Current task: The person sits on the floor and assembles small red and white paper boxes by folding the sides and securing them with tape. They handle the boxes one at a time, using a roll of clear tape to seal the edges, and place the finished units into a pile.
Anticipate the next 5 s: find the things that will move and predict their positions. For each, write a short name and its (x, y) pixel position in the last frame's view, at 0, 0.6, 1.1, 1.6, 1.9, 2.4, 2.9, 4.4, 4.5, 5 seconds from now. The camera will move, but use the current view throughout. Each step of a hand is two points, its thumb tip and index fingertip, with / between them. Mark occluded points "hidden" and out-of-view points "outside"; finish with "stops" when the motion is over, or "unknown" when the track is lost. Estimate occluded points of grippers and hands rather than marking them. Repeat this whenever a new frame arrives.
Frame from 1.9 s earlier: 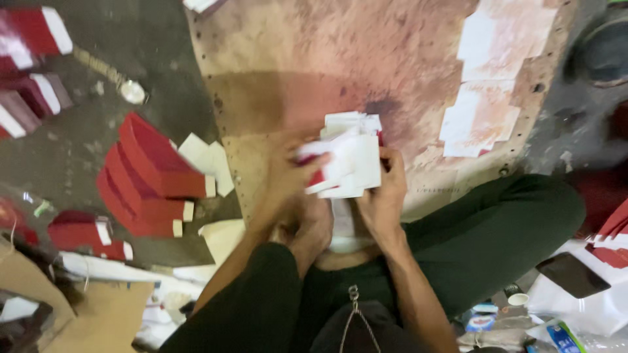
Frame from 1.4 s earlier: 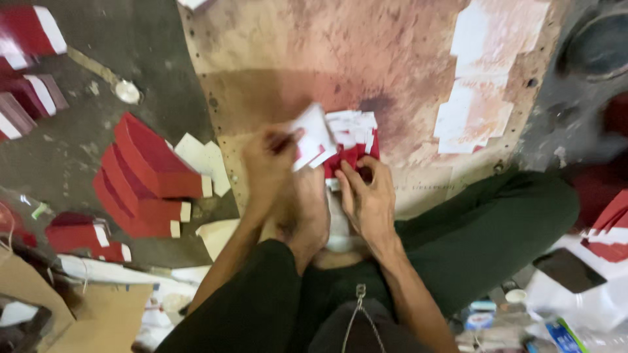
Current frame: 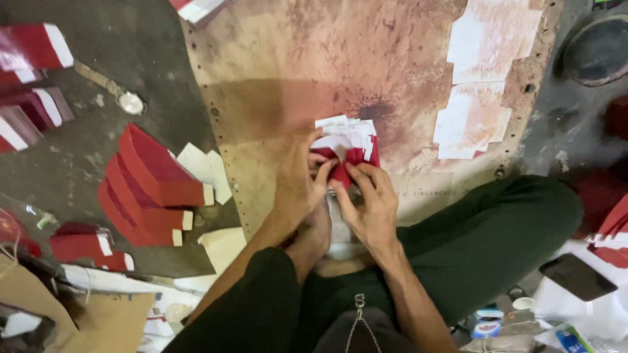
stack of flat red and white box blanks: (345, 152) (339, 155) (358, 148) (348, 145) (336, 141) (341, 125) (322, 146) (347, 139) (361, 136) (331, 122)
left hand: (335, 161)/(322, 131) (334, 166)/(334, 145) (326, 188)/(323, 168) (327, 176)/(333, 114) (325, 163)/(339, 118) (326, 133)/(317, 129) (329, 147)/(333, 134) (350, 156)/(338, 117) (345, 148)/(335, 124) (306, 157)/(308, 115)
right hand: (339, 177)/(354, 158) (348, 173)/(341, 136) (311, 114)/(337, 76) (345, 176)/(358, 145) (346, 170)/(367, 131) (337, 146)/(379, 81) (353, 133)/(347, 124) (369, 161)/(430, 108) (383, 138)/(397, 107) (419, 112)/(385, 75)

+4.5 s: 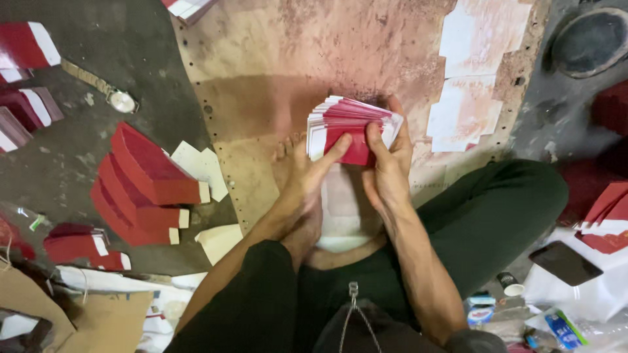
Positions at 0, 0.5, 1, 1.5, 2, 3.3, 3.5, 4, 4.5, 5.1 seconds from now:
stack of flat red and white box blanks: (353, 131) (325, 118) (313, 124) (315, 119) (320, 124) (324, 135) (321, 134) (319, 131) (317, 120) (322, 133)
left hand: (338, 142)/(329, 121) (300, 152)/(303, 112) (323, 147)/(286, 91) (294, 121)/(299, 106) (310, 137)/(301, 110) (316, 138)/(312, 122) (315, 138)/(308, 116) (318, 131)/(307, 112) (317, 117)/(305, 102) (319, 136)/(308, 106)
right hand: (374, 132)/(386, 105) (406, 106)/(375, 75) (362, 144)/(379, 82) (310, 148)/(310, 108) (332, 150)/(380, 114) (328, 156)/(382, 121) (322, 168)/(332, 137) (321, 166)/(329, 140) (328, 164)/(325, 144) (330, 163)/(339, 128)

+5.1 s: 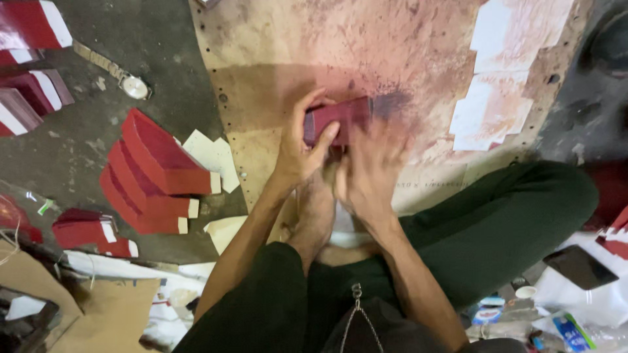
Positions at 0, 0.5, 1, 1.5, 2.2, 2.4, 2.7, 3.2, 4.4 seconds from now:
stack of flat red and white box blanks: (337, 122) (340, 120) (337, 108) (331, 120) (332, 115) (338, 120) (332, 116) (335, 126) (346, 139)
left hand: (333, 125)/(321, 91) (336, 120)/(323, 92) (331, 106)/(322, 89) (323, 111)/(324, 88) (321, 113)/(327, 103) (321, 112)/(325, 104) (322, 117)/(325, 108) (321, 135)/(326, 115) (329, 138)/(335, 114)
right hand: (344, 156)/(356, 118) (339, 156)/(355, 127) (346, 156)/(350, 137) (333, 148)/(334, 116) (334, 142)/(346, 102) (341, 141)/(393, 103) (346, 149)/(345, 115) (345, 143)/(352, 110) (344, 136)/(348, 110)

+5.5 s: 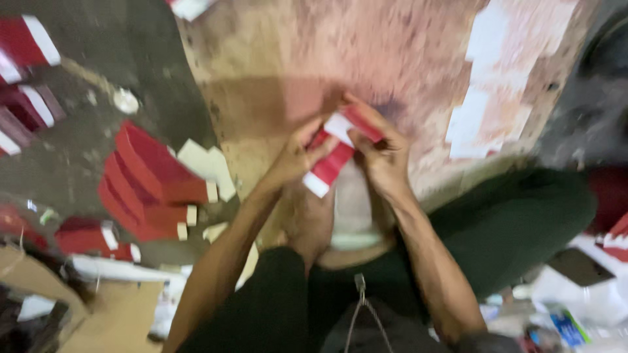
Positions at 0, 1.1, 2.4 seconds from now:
stack of flat red and white box blanks: (339, 147) (370, 62) (444, 71)
left hand: (335, 141)/(339, 117) (322, 93)/(342, 48) (386, 112)/(408, 76)
right hand: (347, 137)/(347, 111) (427, 37)/outside outside

